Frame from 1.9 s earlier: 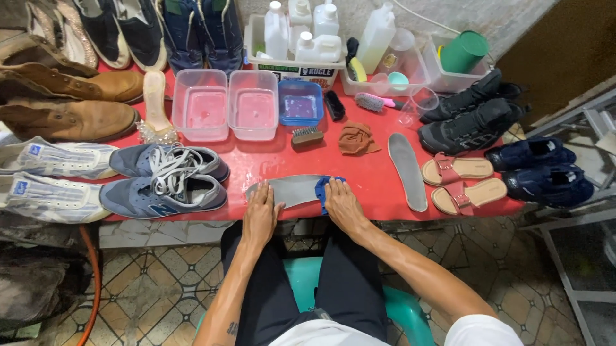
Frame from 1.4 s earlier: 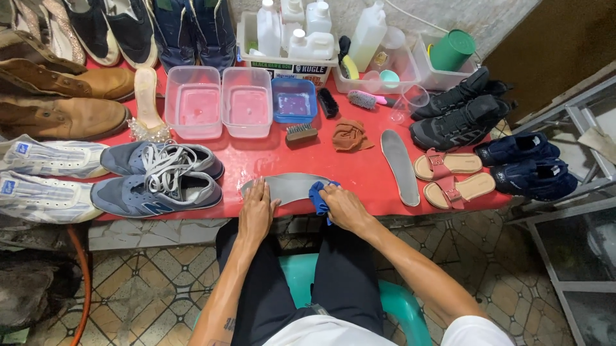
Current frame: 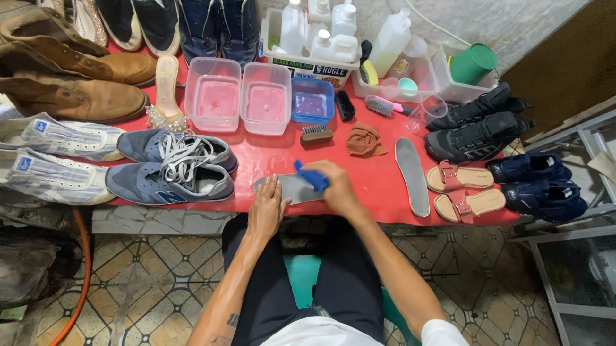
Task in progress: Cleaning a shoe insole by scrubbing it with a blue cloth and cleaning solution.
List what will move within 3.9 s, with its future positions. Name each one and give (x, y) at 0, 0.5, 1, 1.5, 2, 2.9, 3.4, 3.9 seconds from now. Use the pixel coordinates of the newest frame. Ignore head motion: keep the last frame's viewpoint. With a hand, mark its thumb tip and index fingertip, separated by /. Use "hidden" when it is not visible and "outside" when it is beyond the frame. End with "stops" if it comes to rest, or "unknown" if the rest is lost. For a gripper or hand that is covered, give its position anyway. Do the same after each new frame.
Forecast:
blue cloth: (312, 178) (322, 199) (337, 192) (363, 183) (316, 189) (326, 185) (333, 195) (380, 171)
right hand: (315, 181)/(299, 170) (326, 199)/(320, 198) (343, 193)/(341, 190) (378, 189)/(368, 179) (324, 192)/(316, 184) (331, 191)/(321, 177) (344, 192)/(339, 191) (385, 175)/(376, 161)

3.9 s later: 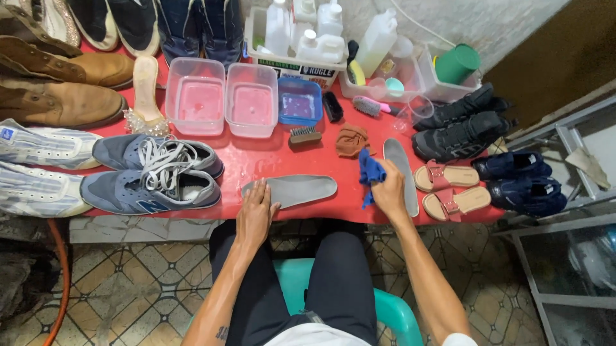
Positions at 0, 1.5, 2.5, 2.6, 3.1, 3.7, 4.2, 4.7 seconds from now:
blue cloth: (370, 173) (322, 193) (305, 186) (302, 188) (302, 184) (317, 188) (320, 188) (340, 180)
right hand: (374, 177)/(365, 164) (333, 191)/(333, 191) (319, 193)/(307, 187) (310, 200)/(303, 190) (288, 195)/(290, 185) (320, 190)/(320, 186) (317, 198)/(327, 189) (331, 180)/(331, 169)

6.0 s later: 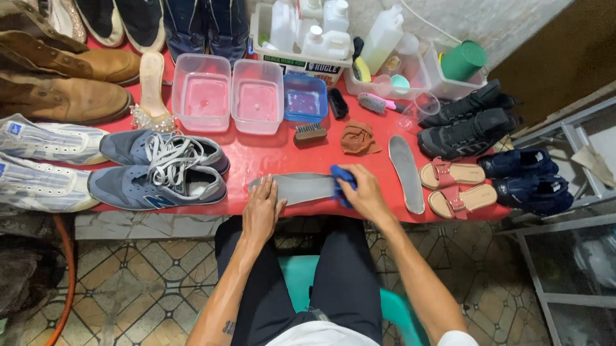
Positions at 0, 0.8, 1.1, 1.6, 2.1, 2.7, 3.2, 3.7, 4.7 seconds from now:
blue cloth: (343, 183) (325, 179) (333, 181) (298, 183) (330, 183) (375, 168) (376, 178) stops
wooden scrub brush: (311, 134) (311, 134) (311, 134) (311, 134) (311, 134) (311, 134) (311, 134) (307, 132) (321, 146)
left hand: (286, 199)/(275, 182) (285, 200)/(275, 181) (286, 200)/(275, 182) (283, 202)/(275, 181) (286, 200)/(275, 181) (286, 199)/(276, 181) (286, 202)/(278, 195) (285, 204)/(273, 179) (261, 212)/(266, 194)
right hand: (340, 183)/(337, 168) (324, 190)/(319, 179) (335, 194)/(332, 184) (299, 210)/(277, 188) (325, 203)/(319, 188) (371, 180)/(369, 166) (314, 154)/(330, 131) (290, 137)/(329, 114) (340, 200)/(333, 190)

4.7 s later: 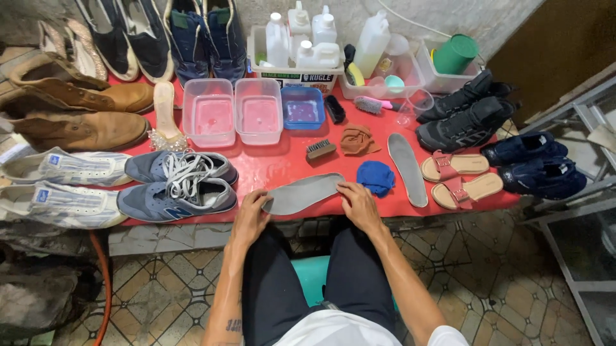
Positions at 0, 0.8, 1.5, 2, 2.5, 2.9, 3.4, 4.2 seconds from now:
wooden scrub brush: (321, 151) (321, 151) (316, 148) (264, 105) (261, 117) (278, 111) (302, 188) (308, 183)
left hand: (270, 216)/(272, 200) (273, 193)/(267, 181) (278, 202)/(278, 196) (278, 201)/(276, 200) (276, 200)/(274, 199) (278, 204)/(276, 200) (280, 200)/(276, 201) (282, 200)/(276, 197)
right hand: (343, 200)/(335, 191) (339, 176)/(341, 171) (302, 159)/(322, 141) (261, 119)/(255, 91) (261, 131)/(252, 106) (270, 126)/(274, 99) (291, 201)/(299, 179) (296, 194)/(299, 176)

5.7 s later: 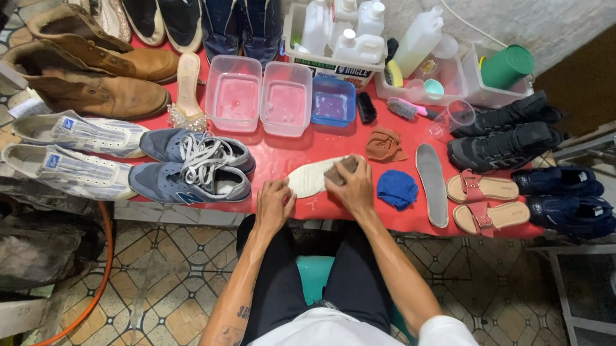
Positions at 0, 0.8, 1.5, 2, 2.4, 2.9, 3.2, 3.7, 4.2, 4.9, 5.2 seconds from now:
wooden scrub brush: (340, 172) (310, 176) (314, 173) (334, 172) (326, 178) (336, 170) (332, 169) (306, 179) (304, 178) (310, 181) (310, 183)
left hand: (295, 195)/(290, 198) (295, 197)/(285, 182) (295, 198)/(287, 184) (295, 195)/(289, 197) (294, 194)/(289, 197) (294, 195)/(289, 197) (296, 195)/(290, 197) (290, 197)/(289, 181) stops
right hand: (326, 181)/(335, 165) (299, 189)/(302, 169) (304, 185)/(306, 167) (323, 182)/(328, 166) (314, 191)/(318, 173) (323, 181)/(331, 164) (320, 181)/(324, 162) (298, 200)/(295, 180) (292, 193)/(293, 174) (304, 202)/(302, 181) (300, 202)/(299, 184)

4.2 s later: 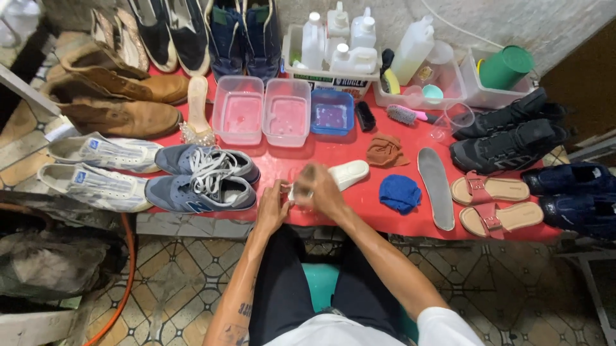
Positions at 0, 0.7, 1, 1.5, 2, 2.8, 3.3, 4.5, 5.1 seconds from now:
gray insole with white underside: (331, 179) (329, 178) (330, 179) (330, 178) (329, 179) (327, 191) (331, 189) (309, 188) (307, 189)
wooden scrub brush: (304, 185) (311, 187) (310, 189) (305, 187) (306, 180) (346, 194) (371, 204) (338, 175) (329, 176)
left hand: (292, 204)/(288, 186) (291, 206)/(290, 187) (293, 205)/(290, 188) (293, 202)/(288, 186) (288, 202)/(286, 185) (317, 174)/(332, 171) (315, 193)/(321, 170) (307, 206)/(306, 193) (309, 207)/(307, 194)
right hand: (293, 200)/(294, 181) (305, 207)/(302, 188) (301, 207)/(300, 190) (293, 179)/(300, 170) (298, 193)/(298, 172) (335, 211)/(340, 185) (369, 212)/(380, 192) (329, 188)/(338, 169) (317, 185)/(324, 169)

